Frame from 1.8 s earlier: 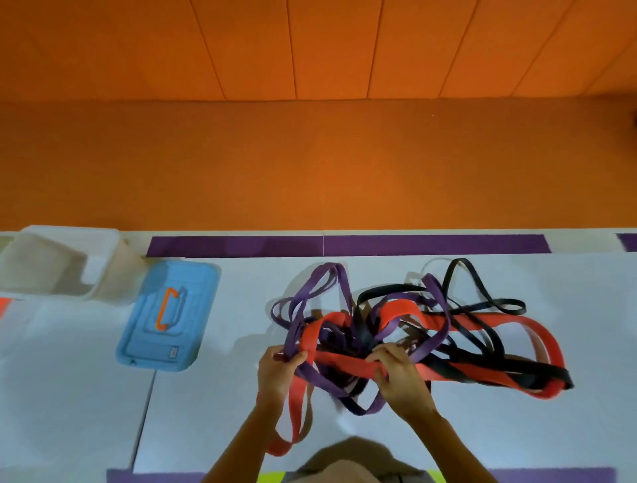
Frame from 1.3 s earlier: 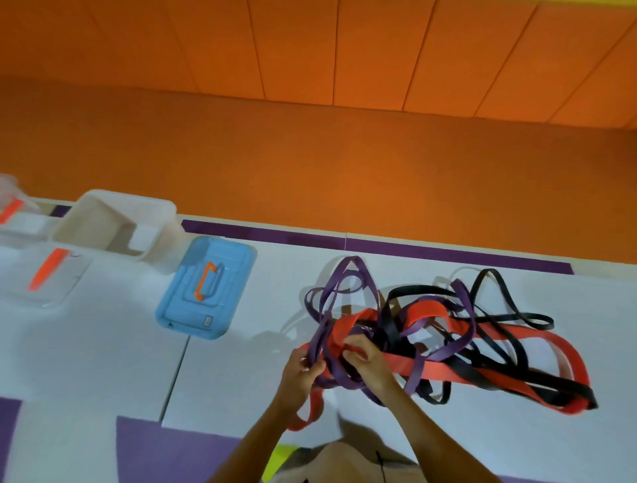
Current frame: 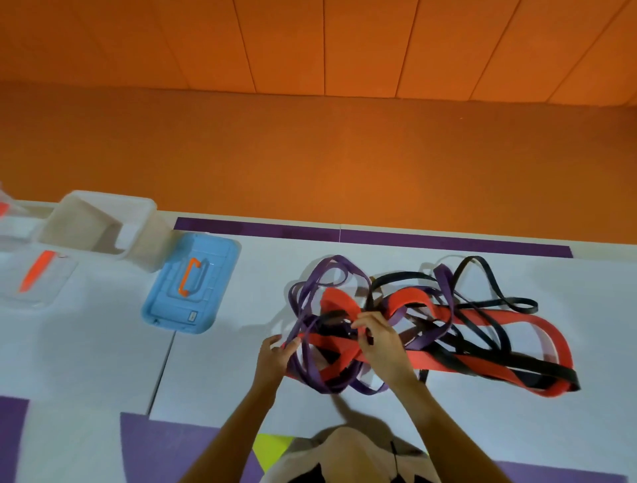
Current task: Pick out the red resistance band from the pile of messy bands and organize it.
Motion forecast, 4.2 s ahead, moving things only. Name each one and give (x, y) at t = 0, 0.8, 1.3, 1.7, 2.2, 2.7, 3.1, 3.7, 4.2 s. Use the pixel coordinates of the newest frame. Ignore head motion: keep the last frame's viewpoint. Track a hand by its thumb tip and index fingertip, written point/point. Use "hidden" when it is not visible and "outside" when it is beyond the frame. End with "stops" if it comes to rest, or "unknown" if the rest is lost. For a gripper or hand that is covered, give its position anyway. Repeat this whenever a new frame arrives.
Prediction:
red resistance band: (418, 359) (370, 358) (372, 355) (372, 355) (419, 292) (409, 291) (396, 355) (378, 342) (395, 356)
tangled purple resistance bands: (311, 324) (337, 330) (320, 325) (325, 320) (338, 321) (326, 305) (308, 309) (281, 320) (296, 329)
left hand: (301, 340)/(285, 339) (309, 337)/(305, 338) (265, 310)/(261, 310) (297, 325)/(280, 320) (328, 306)/(315, 273) (303, 291)/(301, 288) (265, 299)/(263, 300) (323, 331)/(317, 333) (298, 359)/(289, 357)
right hand: (364, 333)/(354, 328) (380, 325)/(381, 334) (406, 354)/(413, 353) (387, 360)/(395, 361) (392, 333)/(397, 314) (370, 322)/(372, 314) (412, 347)/(416, 345) (376, 348)/(392, 332) (396, 319)/(404, 308)

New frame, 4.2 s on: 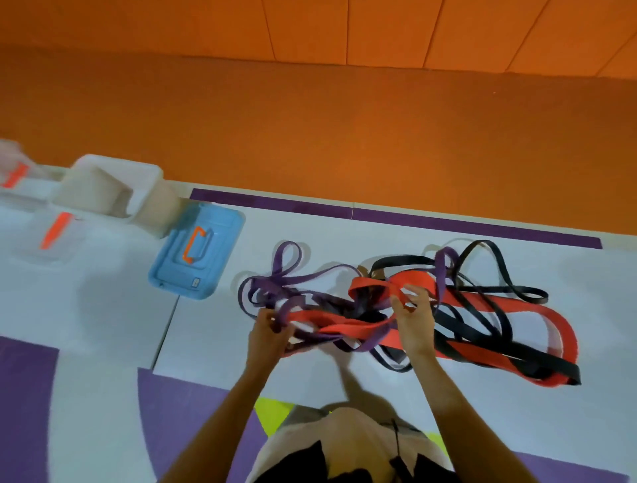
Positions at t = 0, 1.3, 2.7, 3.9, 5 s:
red resistance band: (383, 334) (375, 335) (396, 305) (422, 277) (359, 315)
tangled purple resistance bands: (289, 301) (274, 310) (284, 315) (290, 328) (290, 328)
left hand: (291, 329)/(282, 327) (274, 353)/(259, 333) (284, 337)/(245, 304) (347, 259)/(331, 255) (337, 362)/(334, 336)
right hand: (392, 298)/(402, 287) (329, 337)/(319, 332) (411, 320)/(420, 303) (403, 290)/(394, 296) (365, 335)/(372, 334)

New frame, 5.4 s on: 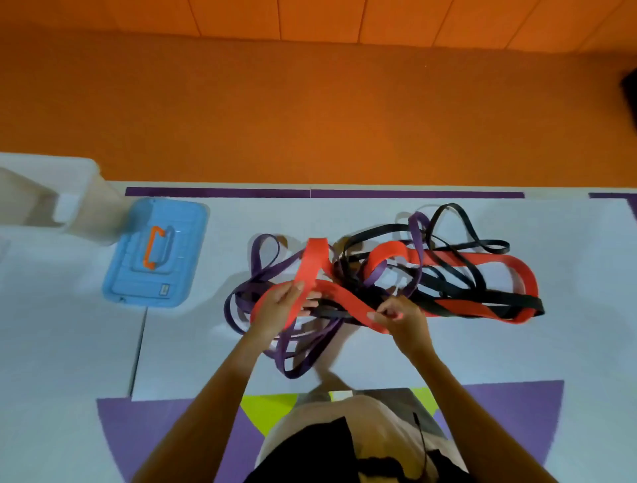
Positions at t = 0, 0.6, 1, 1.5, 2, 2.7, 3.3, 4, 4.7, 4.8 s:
red resistance band: (360, 311) (366, 324) (363, 331) (378, 262) (396, 276) (405, 250) (384, 259) (370, 316) (378, 344) (379, 345)
tangled purple resistance bands: (289, 334) (289, 334) (289, 334) (289, 334) (306, 304) (356, 281) (303, 311) (298, 308) (316, 313) (319, 312)
tangled black resistance bands: (438, 279) (438, 279) (432, 280) (442, 274) (458, 268) (456, 276) (434, 286) stops
left hand: (303, 284)/(316, 288) (259, 267)/(251, 251) (353, 305)/(350, 311) (360, 268)/(355, 266) (363, 275)/(360, 272) (342, 263)/(340, 259) (354, 292)/(340, 273) (342, 317)/(328, 284) (369, 365)/(362, 324) (358, 357)/(360, 331)
right hand: (371, 316)/(380, 321) (386, 332)/(394, 335) (392, 313)/(389, 308) (386, 274)/(381, 246) (416, 276)/(421, 273) (461, 251)/(466, 246) (441, 290)/(436, 288) (404, 305)/(409, 307) (419, 308)/(414, 316) (403, 319)/(402, 325)

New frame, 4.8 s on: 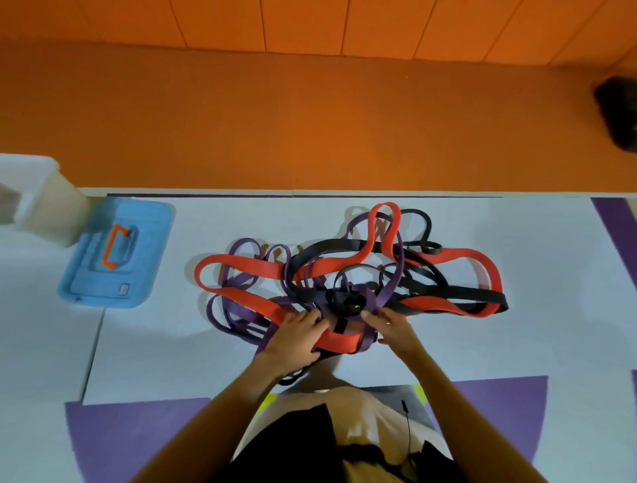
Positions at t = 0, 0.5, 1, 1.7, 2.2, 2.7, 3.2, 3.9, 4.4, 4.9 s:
red resistance band: (340, 342) (340, 333) (328, 267) (334, 258) stops
tangled purple resistance bands: (274, 307) (269, 312) (266, 317) (268, 313) (269, 306) (283, 295) (271, 310) (264, 300) (266, 275) (270, 297)
tangled black resistance bands: (396, 276) (396, 276) (396, 276) (396, 276) (396, 276) (373, 275) (369, 279) (376, 280) (370, 265) (372, 268)
left hand: (318, 355)/(322, 328) (294, 352)/(268, 354) (247, 361)/(240, 352) (257, 308)/(232, 318) (282, 315)/(272, 313) (264, 284)/(268, 278) (248, 306)/(249, 315) (250, 324)/(254, 307) (253, 291)/(254, 265) (250, 312)/(236, 308)
right hand: (363, 314)/(363, 321) (374, 326)/(387, 303) (322, 357)/(323, 339) (322, 379)/(330, 316) (348, 344)/(326, 313) (349, 303)/(348, 289) (364, 303)/(357, 289) (315, 334)/(313, 284) (329, 287)/(335, 269) (340, 286)/(350, 263)

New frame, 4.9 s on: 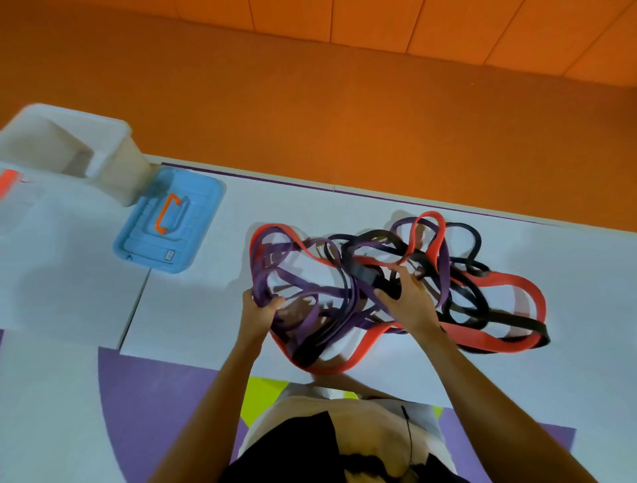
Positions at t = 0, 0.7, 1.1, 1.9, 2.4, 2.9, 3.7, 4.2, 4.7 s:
red resistance band: (373, 262) (373, 262) (371, 262) (342, 307) (369, 314) (369, 314) (445, 330) (415, 324) (439, 327)
tangled purple resistance bands: (304, 289) (311, 292) (311, 292) (311, 317) (298, 285) (313, 287) (303, 309) stops
tangled black resistance bands: (413, 279) (414, 277) (415, 277) (417, 288) (418, 291) (418, 291) (430, 292) (425, 283) (432, 288)
left hand: (283, 299)/(269, 293) (263, 285)/(252, 292) (255, 283)/(256, 285) (275, 278)/(279, 258) (363, 300)/(370, 285) (426, 331)/(430, 328) (486, 351)/(486, 344) (477, 316)/(469, 310) (507, 350)/(497, 310)
right hand: (376, 291)/(390, 269) (376, 307)/(388, 282) (381, 299)/(394, 276) (420, 325)/(414, 310) (488, 348)/(489, 330) (549, 357)/(554, 329) (549, 306)/(534, 310) (555, 309)/(546, 325) (571, 303)/(573, 301)

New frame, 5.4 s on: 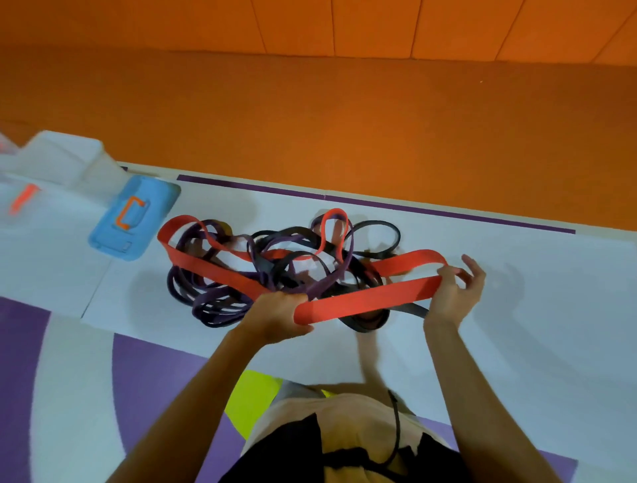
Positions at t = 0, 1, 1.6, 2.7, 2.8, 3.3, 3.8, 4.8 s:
red resistance band: (328, 309) (255, 302) (275, 311) (264, 311) (251, 306) (267, 306) (274, 305) (245, 255)
tangled purple resistance bands: (224, 294) (224, 294) (224, 294) (228, 291) (224, 293) (226, 294) (234, 269) (231, 297)
left hand: (311, 324)/(304, 307) (256, 329)/(255, 325) (227, 333)/(246, 317) (208, 323)/(217, 313) (203, 321)/(211, 311) (207, 300)/(203, 294) (212, 270)/(208, 264) (206, 308)/(197, 304)
right hand: (444, 271)/(466, 257) (316, 296)/(325, 275) (308, 341)/(322, 315) (286, 310)/(293, 315) (266, 307)/(268, 313) (245, 332)/(250, 297) (261, 350)/(263, 330) (231, 294)/(230, 283)

